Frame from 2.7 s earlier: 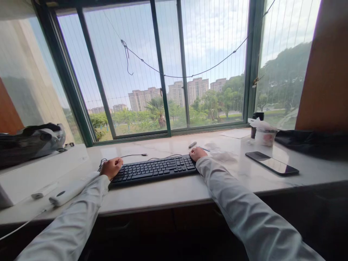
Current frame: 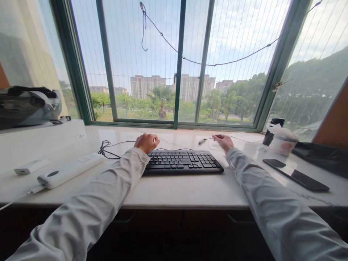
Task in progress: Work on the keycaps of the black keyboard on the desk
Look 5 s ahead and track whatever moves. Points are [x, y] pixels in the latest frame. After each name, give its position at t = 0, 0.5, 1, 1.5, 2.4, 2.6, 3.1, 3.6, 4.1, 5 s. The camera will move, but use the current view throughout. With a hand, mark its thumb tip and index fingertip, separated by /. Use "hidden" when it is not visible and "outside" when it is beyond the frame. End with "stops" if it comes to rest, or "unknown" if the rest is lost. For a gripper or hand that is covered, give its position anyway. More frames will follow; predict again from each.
small blue cleaning brush: [210, 138] [205, 139] [202, 143] [210, 143] [205, 144] [209, 143] [212, 137] [204, 144] [206, 147] [215, 145]
right hand: [212, 136]/[213, 138] [206, 133]/[204, 138] [199, 141]/[200, 144] [208, 141]/[208, 146] [204, 142]/[204, 145] [209, 141]/[208, 144] [209, 135]/[209, 139] [203, 143]/[202, 146] [205, 147]/[205, 148] [212, 145]/[214, 147]

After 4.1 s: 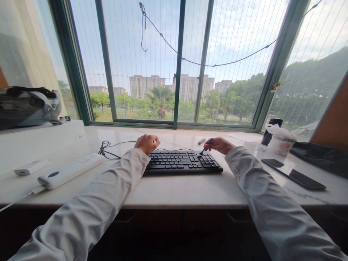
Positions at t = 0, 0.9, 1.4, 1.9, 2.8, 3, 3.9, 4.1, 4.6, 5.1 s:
small blue cleaning brush: [206, 147] [214, 145] [217, 142] [204, 143] [204, 148] [205, 149] [208, 143] [209, 142] [207, 145] [208, 147]
right hand: [205, 147]/[205, 148] [211, 146]/[213, 147] [215, 141]/[215, 142] [202, 142]/[204, 144] [202, 145]/[204, 148] [203, 146]/[206, 149] [207, 140]/[209, 144] [208, 139]/[208, 143] [206, 143]/[207, 147] [206, 145]/[207, 148]

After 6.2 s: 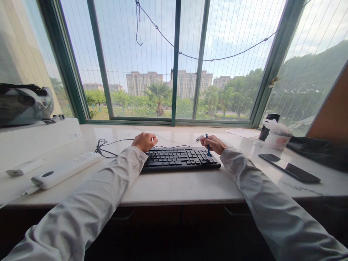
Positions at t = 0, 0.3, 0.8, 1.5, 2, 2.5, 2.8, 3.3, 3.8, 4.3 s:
small blue cleaning brush: [208, 145] [205, 139] [203, 147] [205, 148] [211, 147] [215, 146] [214, 140] [211, 139] stops
right hand: [204, 143]/[208, 146] [205, 136]/[206, 138] [205, 147]/[203, 146] [205, 145]/[206, 147] [208, 144]/[213, 145] [212, 143]/[216, 143] [211, 133]/[213, 138] [208, 136]/[211, 139] [207, 140]/[209, 144] [206, 141]/[209, 143]

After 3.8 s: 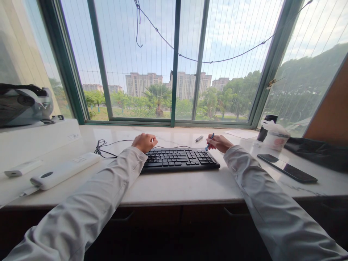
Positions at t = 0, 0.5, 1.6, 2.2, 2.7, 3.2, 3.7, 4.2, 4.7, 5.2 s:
right hand: [206, 140]/[208, 145] [205, 141]/[208, 143] [211, 143]/[213, 142] [205, 147]/[205, 146] [210, 147]/[210, 146] [207, 140]/[209, 141] [201, 145]/[201, 145] [201, 147]/[202, 147] [205, 146]/[206, 147] [207, 144]/[208, 146]

